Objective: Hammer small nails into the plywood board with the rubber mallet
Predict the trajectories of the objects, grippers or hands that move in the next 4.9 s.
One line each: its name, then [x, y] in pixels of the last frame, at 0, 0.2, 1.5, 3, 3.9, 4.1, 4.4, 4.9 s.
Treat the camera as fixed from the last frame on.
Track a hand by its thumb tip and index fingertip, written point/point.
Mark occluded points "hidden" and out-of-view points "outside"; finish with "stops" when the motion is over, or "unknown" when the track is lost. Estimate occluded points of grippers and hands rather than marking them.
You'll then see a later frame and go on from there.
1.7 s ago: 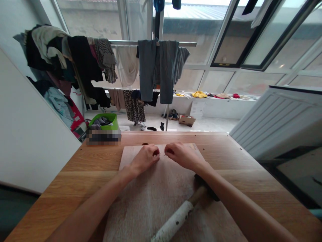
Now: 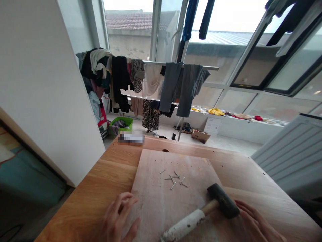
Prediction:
rubber mallet with white handle: [205, 210] [205, 210] [220, 213] [160, 164] [159, 162] [161, 164] [158, 159] [158, 159]
plywood board: [177, 194] [146, 192] [194, 193] stops
small nail: [184, 185] [184, 185] [184, 185] [216, 170] [216, 159] [216, 161] [208, 155] [215, 160]
left hand: [134, 216]/[137, 200] [97, 197]/[99, 190] outside/[193, 224] [155, 179]/[153, 172] [156, 179]/[153, 173] [156, 179]/[154, 174] [154, 176]/[151, 169] [153, 175]/[151, 169]

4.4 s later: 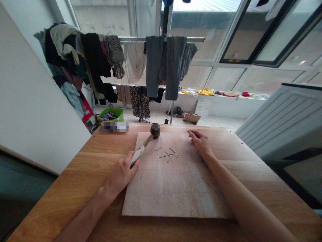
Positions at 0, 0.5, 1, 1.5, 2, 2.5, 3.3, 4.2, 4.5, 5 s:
rubber mallet with white handle: [144, 145] [144, 144] [144, 145] [147, 143] [172, 141] [180, 143] [167, 138] [160, 139] stops
small nail: [189, 133] [195, 138] [194, 140] [194, 140] [193, 140] [194, 142] hidden hidden hidden hidden
small nail: [178, 154] [178, 154] [178, 154] [178, 154] [178, 154] [178, 154] [178, 154] [195, 137] [188, 139] [188, 140]
left hand: [137, 160]/[135, 155] [136, 160]/[135, 155] [137, 160]/[135, 155] [141, 157]/[140, 154] [169, 153]/[165, 156] [177, 154]/[175, 155] [163, 152]/[161, 148] [153, 151]/[152, 147] stops
right hand: [190, 131]/[188, 132] [195, 138]/[194, 137] [194, 141]/[193, 135] [194, 141]/[193, 133] [194, 141]/[195, 132] [195, 142]/[195, 132] [194, 140]/[193, 136] [194, 136]/[192, 133] [188, 140]/[186, 133] [188, 141]/[186, 133]

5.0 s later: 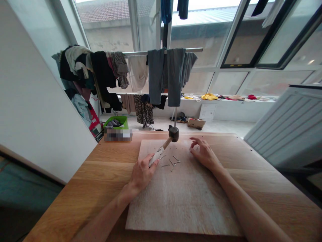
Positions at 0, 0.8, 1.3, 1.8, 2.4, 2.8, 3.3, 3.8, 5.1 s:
rubber mallet with white handle: [163, 148] [176, 151] [177, 154] [146, 156] [148, 163] [148, 163] [149, 163] [150, 164] [151, 165]
left hand: [157, 160]/[156, 156] [170, 163]/[169, 162] [171, 167]/[171, 163] [136, 174]/[137, 165] [111, 144]/[109, 141] [107, 142]/[107, 137] [139, 169]/[138, 168] [144, 171]/[142, 169] [109, 145]/[107, 136]
right hand: [192, 148]/[189, 140] [191, 148]/[190, 138] [192, 149]/[191, 136] [191, 149]/[190, 136] [191, 149]/[191, 137] [191, 149]/[190, 137] [192, 149]/[190, 137] [184, 150]/[182, 150] [177, 160]/[177, 162]

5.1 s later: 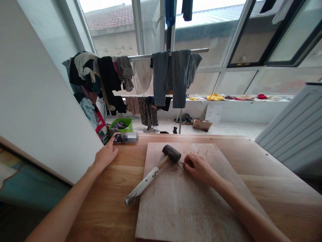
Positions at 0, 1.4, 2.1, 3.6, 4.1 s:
rubber mallet with white handle: [158, 169] [154, 162] [154, 162] [180, 155] [181, 157]
small nail: [183, 165] [194, 148] [191, 151] stops
left hand: [116, 148]/[114, 138] [143, 172]/[139, 172] [143, 172]/[139, 172] [175, 166]/[172, 175] [176, 168]/[172, 177]
right hand: [186, 164]/[186, 166] [194, 148]/[192, 146] [192, 152]/[191, 142] stops

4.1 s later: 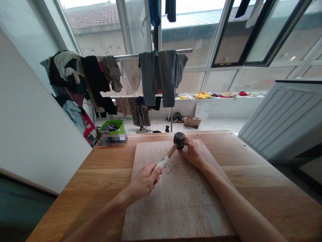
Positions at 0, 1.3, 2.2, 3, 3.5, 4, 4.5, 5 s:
rubber mallet with white handle: [168, 155] [139, 156] [140, 156] [140, 156] [155, 155] [160, 156] [143, 151] [134, 154]
small nail: [177, 167] [176, 149] [172, 147] stops
left hand: [163, 166]/[159, 176] [134, 166]/[134, 173] [133, 167]/[134, 173] [134, 167]/[134, 175] [148, 167]/[149, 171] [153, 167]/[153, 175] [137, 164]/[138, 169] [129, 163]/[130, 170]
right hand: [182, 149]/[179, 140] [179, 153]/[174, 149] [174, 149]/[167, 141] [175, 149]/[171, 138] [175, 149]/[172, 138] [175, 149]/[173, 136] [174, 147]/[174, 137] [170, 165]/[165, 163]

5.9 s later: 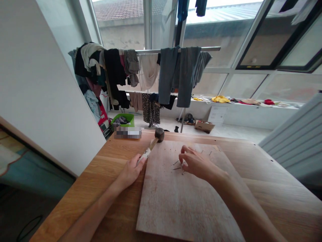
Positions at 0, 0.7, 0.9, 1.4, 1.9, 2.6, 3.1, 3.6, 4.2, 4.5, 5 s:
rubber mallet with white handle: [150, 149] [150, 149] [150, 149] [150, 149] [151, 149] [169, 157] [170, 158] [153, 150] stops
small nail: [182, 163] [186, 145] [185, 147] [182, 150] [182, 150] [182, 152] [182, 152] hidden hidden hidden hidden
small nail: [184, 172] [184, 172] [184, 172] [184, 172] [184, 172] [184, 172] [184, 172] [184, 172] [180, 155] [181, 146] [177, 149]
left hand: [145, 157]/[144, 163] [145, 157]/[144, 164] [145, 158]/[145, 164] [145, 158]/[145, 164] [146, 158]/[145, 166] [162, 168]/[161, 175] [163, 169]/[161, 177] [148, 160]/[147, 168] stops
right hand: [186, 165]/[182, 165] [187, 146]/[184, 144] [186, 147]/[184, 147] [183, 150]/[181, 149] [183, 150]/[181, 143] [184, 151]/[182, 139] [184, 150]/[183, 140] [189, 162]/[185, 159] [184, 159]/[177, 157] [183, 144]/[180, 144] [178, 149]/[176, 150]

